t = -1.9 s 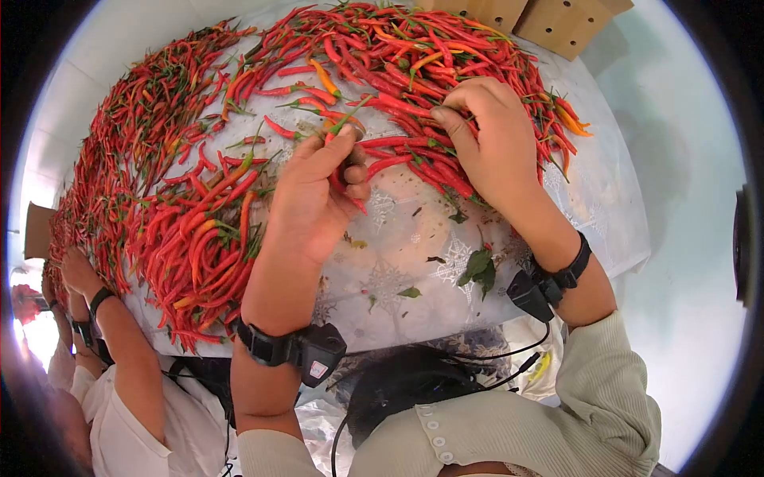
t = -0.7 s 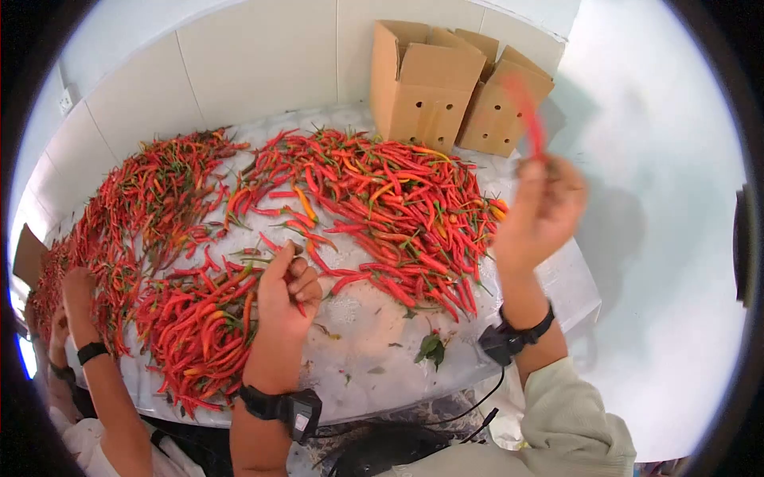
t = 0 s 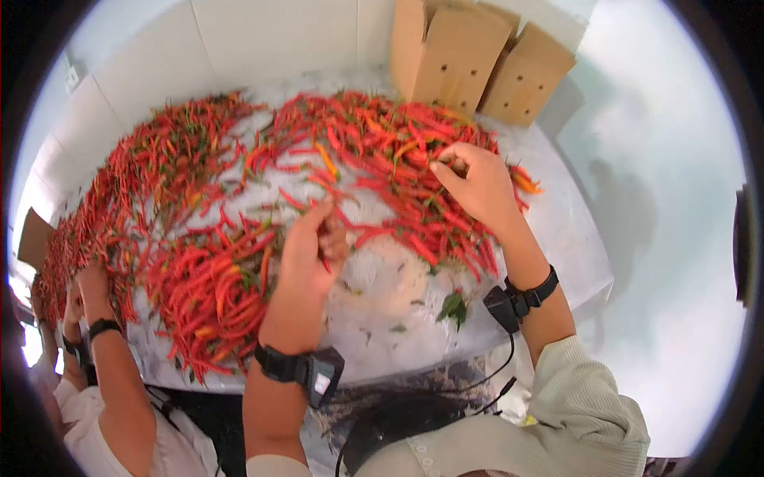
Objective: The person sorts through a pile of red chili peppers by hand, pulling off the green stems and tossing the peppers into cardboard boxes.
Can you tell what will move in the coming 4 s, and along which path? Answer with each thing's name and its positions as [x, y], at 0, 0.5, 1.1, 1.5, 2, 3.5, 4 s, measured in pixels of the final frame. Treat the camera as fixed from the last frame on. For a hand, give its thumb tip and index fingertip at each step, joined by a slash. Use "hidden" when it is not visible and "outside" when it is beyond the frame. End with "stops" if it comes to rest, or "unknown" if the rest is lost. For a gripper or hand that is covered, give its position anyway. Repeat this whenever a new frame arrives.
bunch of red chili peppers: [325, 244] [323, 241] [338, 235] [330, 239] [330, 244] [316, 241] [345, 223]
curved red chili pepper: [372, 233] [371, 230] [373, 214] [339, 229] hidden hidden hidden
red chili pepper: hidden hidden [366, 232] [362, 247] [367, 214] hidden hidden
orange-red chili pepper: hidden hidden hidden hidden hidden [353, 215] [361, 201]
left hand: [326, 200]/[326, 213] [325, 203]/[329, 205] [352, 196]/[354, 201] [319, 189]/[329, 199] [332, 198]/[334, 206] [312, 198]/[309, 208] [365, 206]/[358, 203]
right hand: [439, 168]/[447, 165] [391, 234]/[386, 218] [388, 211]/[384, 206] [385, 244]/[383, 232] [390, 221]/[394, 204] [379, 236]/[372, 229] [383, 224]/[382, 212]

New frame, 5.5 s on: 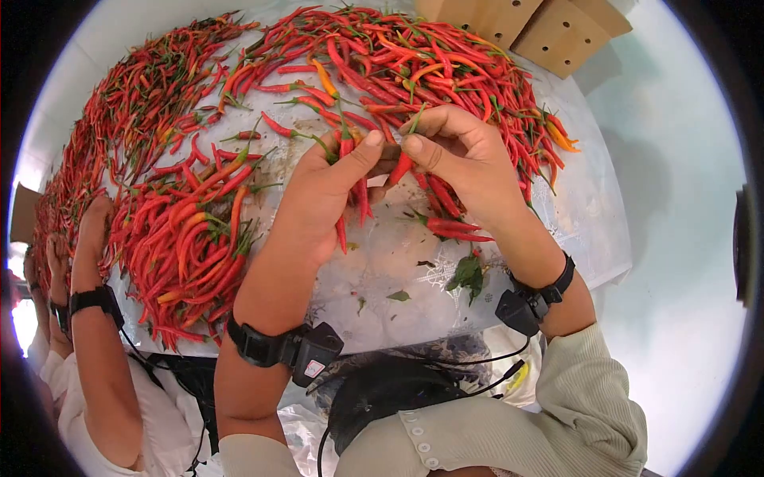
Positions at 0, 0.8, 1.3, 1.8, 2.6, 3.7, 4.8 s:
bunch of red chili peppers: [352, 179] [328, 177] [364, 193] [357, 189] [355, 193] [329, 187] [339, 197]
orange-red chili pepper: hidden [397, 130] [426, 191] [382, 173] [373, 166] hidden hidden
long red chili pepper: hidden hidden hidden hidden hidden [400, 169] [426, 156]
left hand: [376, 131]/[381, 140] [318, 118]/[331, 128] [397, 155]/[391, 145] [379, 156]/[387, 150] [378, 153]/[384, 145] [331, 130]/[339, 130] [358, 141]/[359, 141]
right hand: [408, 142]/[407, 132] [436, 120]/[433, 113] [420, 130]/[422, 128] [503, 90]/[485, 93] [422, 124]/[409, 139] [414, 175]/[406, 155] [424, 127]/[413, 114]

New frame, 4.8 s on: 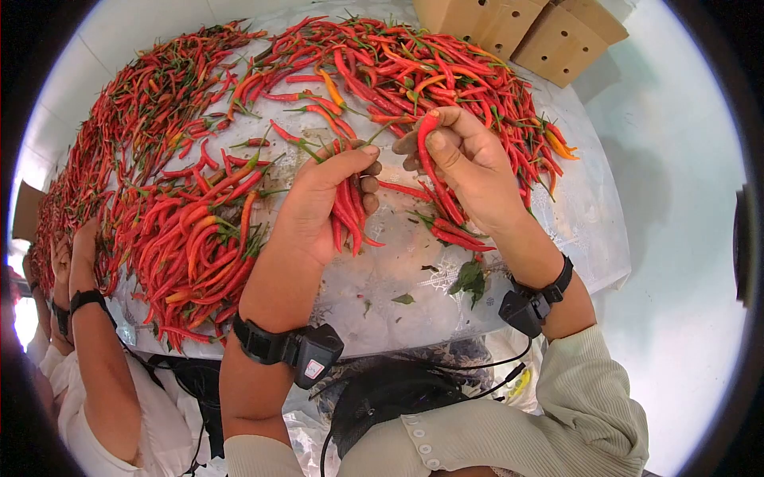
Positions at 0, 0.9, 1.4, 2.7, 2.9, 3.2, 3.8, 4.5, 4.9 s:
bunch of red chili peppers: [347, 203] [345, 199] [361, 212] [355, 211] [348, 202] [360, 208] stops
long red chili pepper: [430, 165] [352, 192] hidden hidden hidden hidden hidden hidden hidden
red chili pepper: [403, 190] [392, 187] [386, 187] hidden hidden hidden hidden hidden hidden
red chili pepper: hidden hidden hidden hidden hidden hidden [421, 180] [451, 154] hidden
left hand: [366, 149]/[367, 150] [358, 153]/[359, 154] [387, 151]/[391, 164] [377, 164]/[377, 168] [369, 156]/[368, 159] [387, 165]/[383, 165] [379, 159]/[375, 161] [381, 161]/[379, 163] [381, 167]/[378, 166]
right hand: [428, 137]/[418, 124] [418, 197]/[418, 180] [415, 177]/[407, 166] [479, 110]/[482, 103] [460, 169]/[469, 159] [446, 211]/[448, 183] [434, 203]/[438, 191] [453, 150]/[445, 139] unknown

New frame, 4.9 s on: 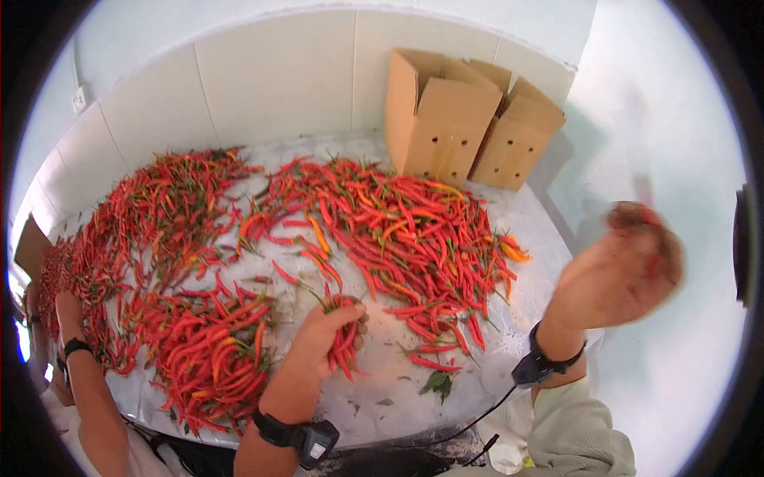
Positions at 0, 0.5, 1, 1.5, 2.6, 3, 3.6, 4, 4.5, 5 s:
bunch of red chili peppers: [344, 340] [341, 338] [343, 336] [341, 335] [353, 342] [357, 344] [347, 334] [350, 336] [361, 341] [364, 343]
thick red chili pepper: hidden hidden [417, 329] [409, 333] [393, 336] [382, 332] [359, 318] hidden hidden hidden
red chili pepper with green stem: [432, 364] [432, 364] [432, 364] [432, 364] [432, 364] [432, 364] [432, 364] [422, 363] [388, 333] [378, 339]
orange-red chili pepper with green stem: hidden hidden hidden hidden hidden hidden [410, 329] [421, 358] [402, 334] [392, 324]
left hand: [359, 308]/[357, 306] [352, 305]/[353, 304] [356, 305]/[359, 304] [354, 303]/[357, 304] [372, 308]/[374, 310] [379, 320]/[375, 309] [359, 312]/[356, 296] [361, 309]/[356, 295] [378, 310]/[375, 302] [378, 312]/[379, 307]
right hand: [637, 229]/[643, 214] [445, 240]/[451, 230] [440, 344]/[441, 328] [422, 342]/[425, 326] [410, 326]/[401, 319] [403, 329]/[400, 321] [417, 341]/[420, 328] [427, 367]/[423, 353] [392, 324]/[390, 316] [392, 331]/[392, 302]

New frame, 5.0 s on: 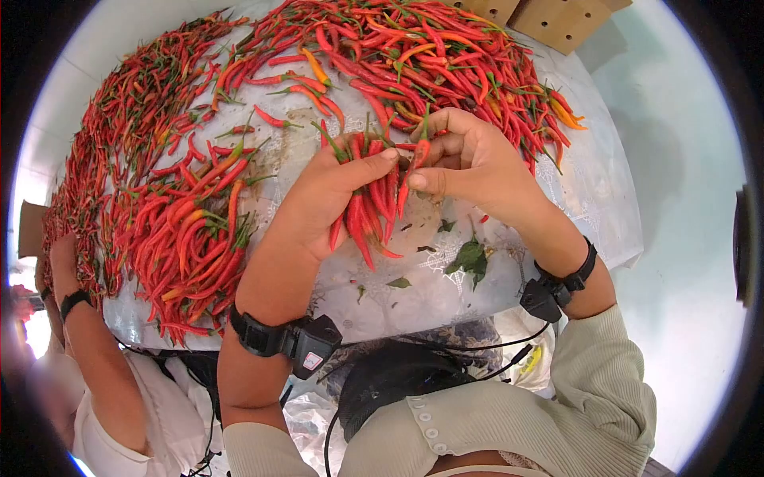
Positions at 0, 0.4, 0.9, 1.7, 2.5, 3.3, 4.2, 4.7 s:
bunch of red chili peppers: [371, 198] [363, 195] [349, 189] [360, 192] [341, 187] [351, 187] [364, 187] [366, 187]
orange-red chili pepper with green stem: [414, 169] [388, 180] hidden hidden hidden hidden hidden hidden
long stemless red chili pepper: hidden hidden [472, 165] [454, 157] [362, 168] hidden hidden hidden
red chili pepper: hidden [423, 151] [423, 151] [423, 151] [411, 149] [370, 172] hidden hidden
red chili pepper: hidden hidden hidden hidden [427, 163] [425, 167] [401, 143] [407, 145]
left hand: [393, 149]/[395, 144] [397, 160]/[392, 150] [383, 154]/[367, 143] [391, 153]/[387, 137] [358, 135]/[364, 130] [367, 137]/[368, 136] [398, 159]/[384, 124] [395, 157]/[374, 125]
right hand: [414, 179]/[413, 138] [443, 144]/[443, 135] [483, 169]/[470, 152] [454, 141]/[460, 129] [448, 149]/[442, 135] [440, 165]/[437, 148] [412, 155]/[410, 146] [408, 156]/[408, 147]

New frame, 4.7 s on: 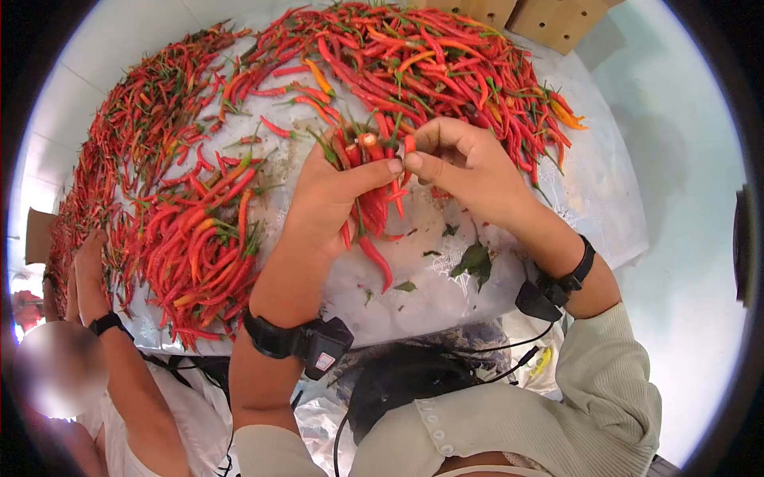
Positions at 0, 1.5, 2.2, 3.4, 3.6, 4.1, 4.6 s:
bunch of red chili peppers: [371, 194] [321, 171] [330, 158] hidden hidden hidden hidden
red chili pepper: hidden [384, 194] [367, 175] hidden hidden hidden hidden
pile of red chili peppers: [436, 69] [436, 69] [436, 69] [455, 67] [455, 67] [483, 129] [475, 122]
left hand: [398, 165]/[377, 134] [328, 138]/[319, 127] [355, 139]/[336, 113] [380, 19]/[344, 11] [428, 9]/[392, 5] [442, 114]/[412, 80] [374, 122]/[360, 100]
right hand: [410, 163]/[411, 155] [385, 169]/[390, 168] [401, 151]/[389, 132] [483, 92]/[507, 47] [485, 94]/[512, 44] [511, 114]/[506, 91] [565, 58]/[571, 46]

